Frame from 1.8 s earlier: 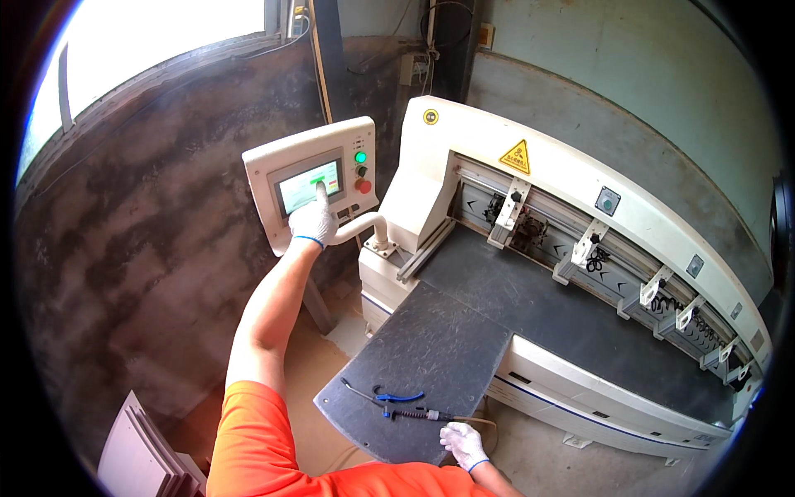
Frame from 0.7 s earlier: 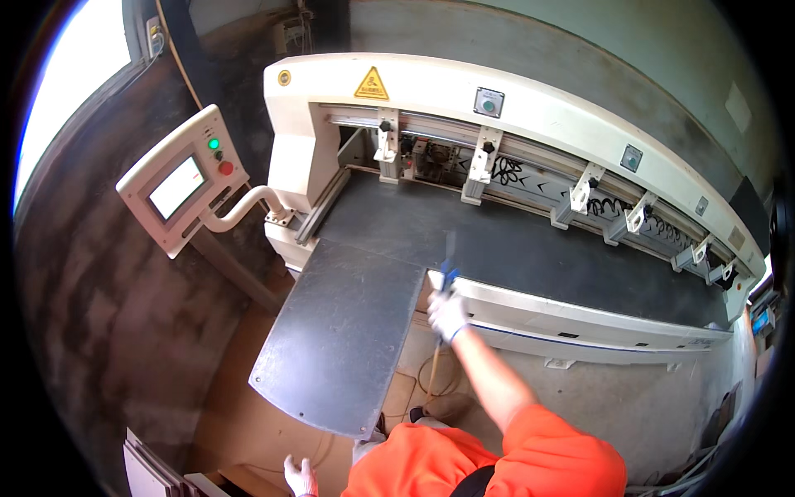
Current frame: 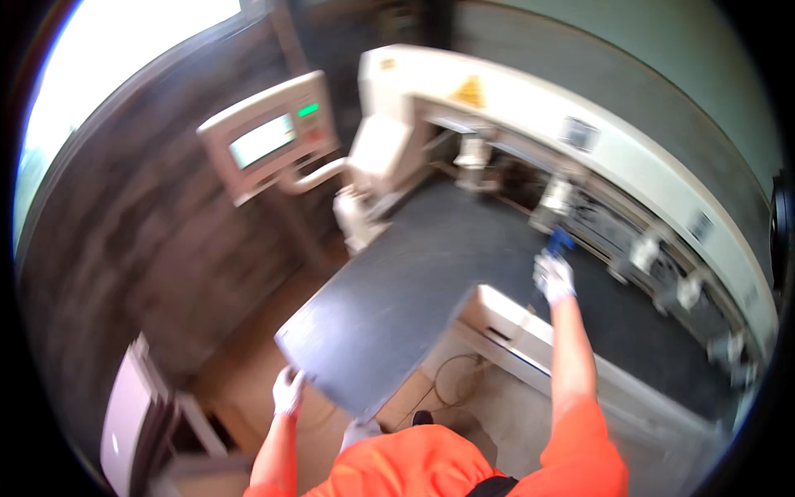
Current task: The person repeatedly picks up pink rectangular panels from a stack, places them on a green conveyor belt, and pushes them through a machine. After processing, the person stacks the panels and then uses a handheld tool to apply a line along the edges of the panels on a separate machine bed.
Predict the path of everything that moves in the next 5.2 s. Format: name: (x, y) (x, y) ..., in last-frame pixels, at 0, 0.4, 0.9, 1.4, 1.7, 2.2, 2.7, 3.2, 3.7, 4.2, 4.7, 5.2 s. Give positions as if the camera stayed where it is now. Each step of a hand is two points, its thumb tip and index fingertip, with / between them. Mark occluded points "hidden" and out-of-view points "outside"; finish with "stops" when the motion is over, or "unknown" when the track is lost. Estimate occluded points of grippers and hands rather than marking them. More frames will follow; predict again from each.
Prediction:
blue and black air blow gun: (558, 245) (397, 360) (222, 391) (229, 377) (335, 370) (468, 280) (451, 325) (393, 365) (479, 386) (496, 435) (496, 405) (505, 387)
pink rectangular panel with white label: (123, 426) (123, 426) (115, 420) (128, 440) (191, 430) (333, 372) (393, 317) (400, 322) (454, 334) (490, 364) (494, 343) (501, 327)
pink rectangular panel with white label: hidden hidden hidden hidden hidden hidden hidden hidden (370, 338) (411, 322) (423, 302) (428, 289)
left hand: (303, 374)/(298, 371) (193, 400)/(200, 402) (163, 384)/(173, 385) (210, 445)/(216, 436) (176, 468)/(182, 459) (284, 449)/(283, 438) (291, 414)/(285, 416) (273, 393)/(261, 393) (345, 441)/(331, 415) (327, 422)/(338, 408) (349, 401)/(366, 385) (341, 387)/(372, 374)
right hand: (541, 259)/(546, 256) (397, 370)/(397, 377) (220, 393)/(223, 408) (230, 389)/(234, 397) (333, 379)/(335, 384) (463, 286)/(466, 292) (445, 332)/(446, 345) (388, 370)/(391, 384) (467, 393)/(468, 399) (486, 439)/(486, 447) (481, 409)/(482, 420) (492, 391)/(492, 402)

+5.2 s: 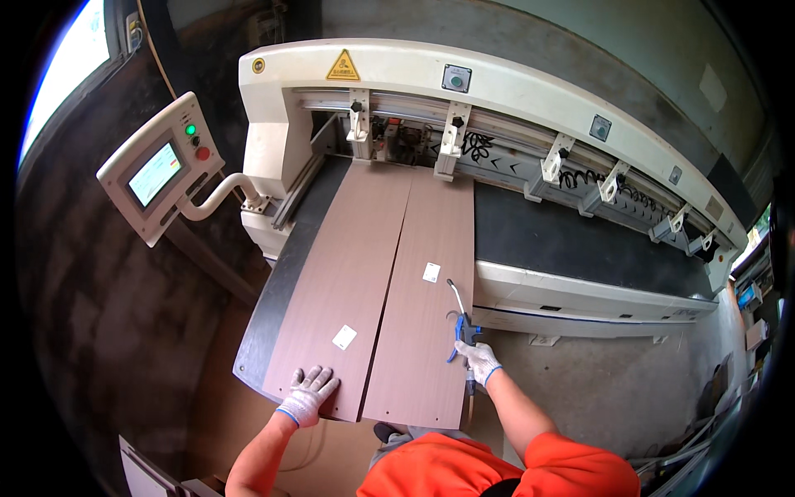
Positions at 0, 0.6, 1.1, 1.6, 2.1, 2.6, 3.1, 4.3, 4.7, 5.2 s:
blue and black air blow gun: (465, 333) (453, 332) (450, 333) (449, 330) (486, 142) (471, 154) (500, 381) outside outside outside
left hand: (316, 406)/(337, 379) (311, 395)/(329, 368) (310, 394)/(328, 368) (315, 398)/(328, 368) (363, 411)/(348, 382) (360, 410)/(349, 382) (371, 418)/(355, 376) (446, 394)/(432, 369) (415, 374)/(397, 353) (399, 365)/(380, 346)
right hand: (455, 343)/(461, 352) (442, 341)/(448, 352) (439, 341)/(446, 352) (440, 338)/(445, 347) (485, 160)/(494, 156) (477, 173)/(481, 169) (481, 391)/(484, 395) outside outside outside

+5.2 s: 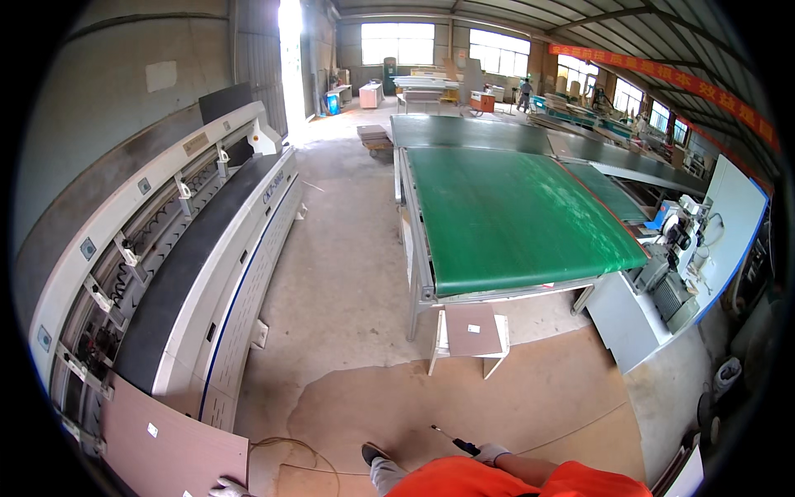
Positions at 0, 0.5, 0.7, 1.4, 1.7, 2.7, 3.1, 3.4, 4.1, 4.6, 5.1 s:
blue and black air blow gun: (466, 446) (471, 446) (472, 445) (472, 447) (460, 440) (395, 465) (368, 448) (287, 431) (233, 449) outside outside
pink rectangular panel with white label: (165, 432) (165, 432) (165, 432) (165, 432) (165, 432) (165, 432) (165, 432) (165, 432) (174, 446) outside outside
pink rectangular panel with white label: (138, 468) (138, 468) (138, 468) (138, 468) (138, 468) (138, 468) (138, 468) (138, 468) outside hidden outside
left hand: (223, 466)/(215, 478) (222, 471)/(215, 483) (222, 472)/(216, 484) (222, 474)/(216, 486) (223, 481)/(222, 494) (227, 482)/(217, 493) (228, 483)/(217, 494) (233, 494)/outside outside outside outside
right hand: (467, 462)/(477, 460) (472, 461)/(481, 458) (472, 460)/(481, 458) (471, 461)/(480, 458) (462, 455)/(467, 450) (398, 475)/(410, 472) (373, 459)/(389, 458) (288, 439)/(298, 440) (236, 461)/(243, 456) outside (149, 495)/(149, 496)

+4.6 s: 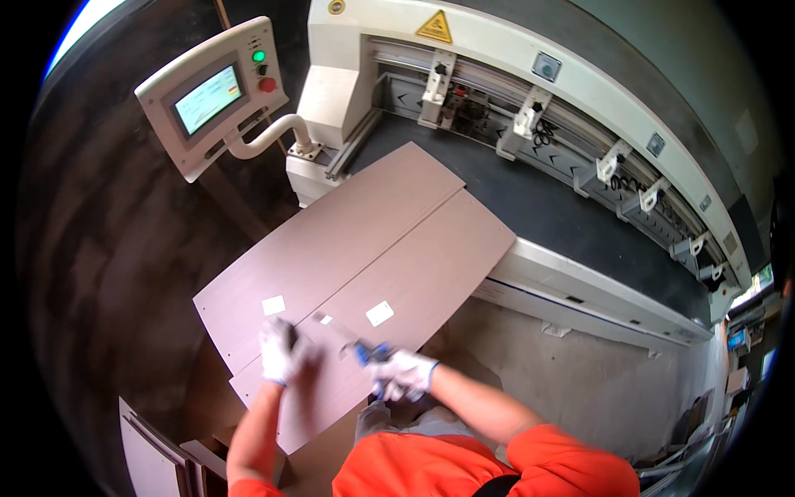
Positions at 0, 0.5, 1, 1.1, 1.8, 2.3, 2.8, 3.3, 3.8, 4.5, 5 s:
blue and black air blow gun: (371, 358) (363, 194) (388, 204) (408, 217) (542, 330) (550, 337) (506, 349) (497, 355) (493, 350) (494, 348) (527, 212)
pink rectangular panel with white label: (385, 309) (368, 329) (355, 356) (352, 366) (395, 382) (404, 265) (402, 232) (404, 225) (401, 217) stops
pink rectangular panel with white label: (325, 252) (324, 249) (322, 269) (332, 272) (455, 308) (497, 280) (479, 267) (477, 253) (472, 247) (473, 249) (475, 241)
left hand: (308, 343)/(290, 330) (364, 395)/(377, 403) (311, 413)/(318, 412) (303, 410)/(305, 407) (380, 413)/(383, 413) (385, 263)/(374, 265) (360, 317)/(352, 282) (345, 385)/(345, 339) (348, 373)/(348, 328) (392, 386)/(403, 353) (395, 385)/(405, 354)
right hand: (369, 370)/(374, 377) (380, 197)/(377, 193) (394, 211)/(394, 204) (414, 228)/(413, 221) (536, 340)/(538, 341) (538, 342)/(537, 345) (490, 357)/(492, 356) (482, 365)/(487, 365) (481, 360)/(484, 359) (485, 357)/(488, 355) (529, 214)/(517, 215)

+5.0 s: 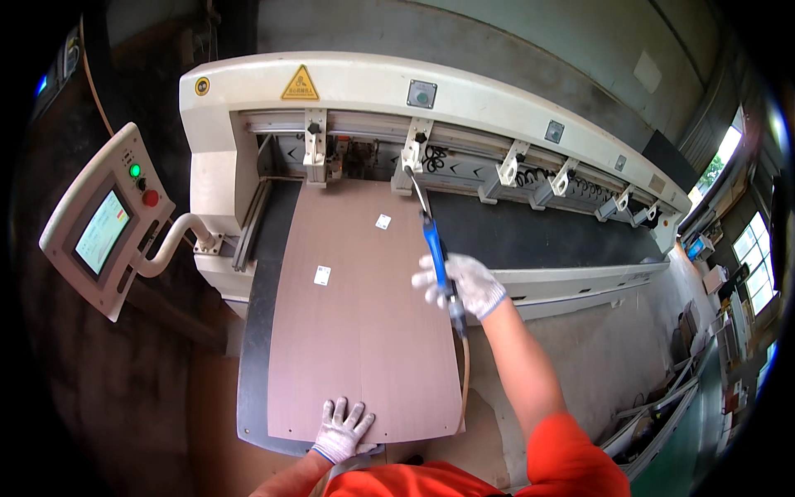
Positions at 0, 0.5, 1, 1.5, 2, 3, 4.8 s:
blue and black air blow gun: (437, 258) (432, 142) (434, 159) (413, 472) (507, 426) outside (445, 491)
left hand: (374, 445)/(371, 416) (378, 446)/(374, 415) (372, 440)/(373, 412) (371, 441)/(368, 413) (368, 436)/(359, 400) (352, 385)/(332, 367) (390, 411)/(380, 405)
right hand: (440, 262)/(429, 263) (427, 149)/(423, 154) (425, 169)/(426, 178) (428, 478)/(435, 472) (499, 431)/(494, 442) outside outside/(441, 495)

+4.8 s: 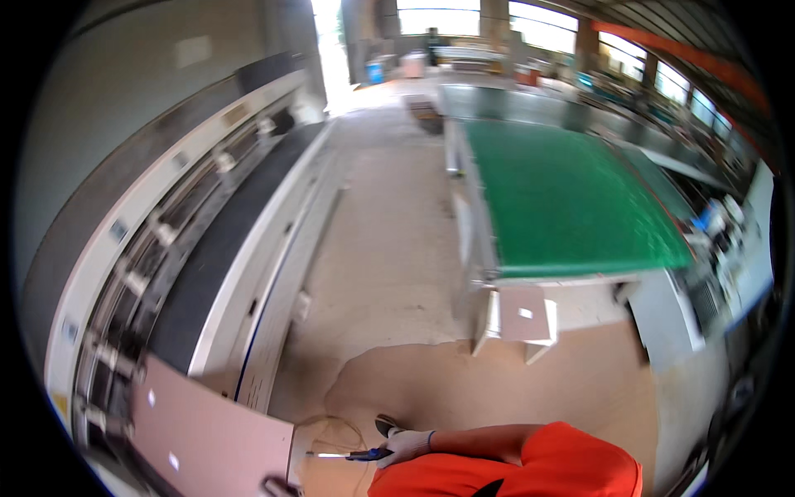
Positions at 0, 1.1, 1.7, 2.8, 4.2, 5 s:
blue and black air blow gun: (371, 455) (269, 366) (239, 330) (209, 389) (242, 453) (245, 359)
pink rectangular panel with white label: (205, 429) (205, 429) (205, 429) (199, 421) (212, 465) (244, 393)
left hand: (279, 466)/(278, 469) (298, 483)/(303, 477) (303, 490)/(306, 483) (293, 483)/(297, 479) outside (292, 471)/(303, 471)
right hand: (379, 465)/(384, 456) (268, 376)/(278, 369) (241, 337)/(252, 335) (204, 393)/(212, 396) (243, 460)/(251, 457) (241, 364)/(248, 368)

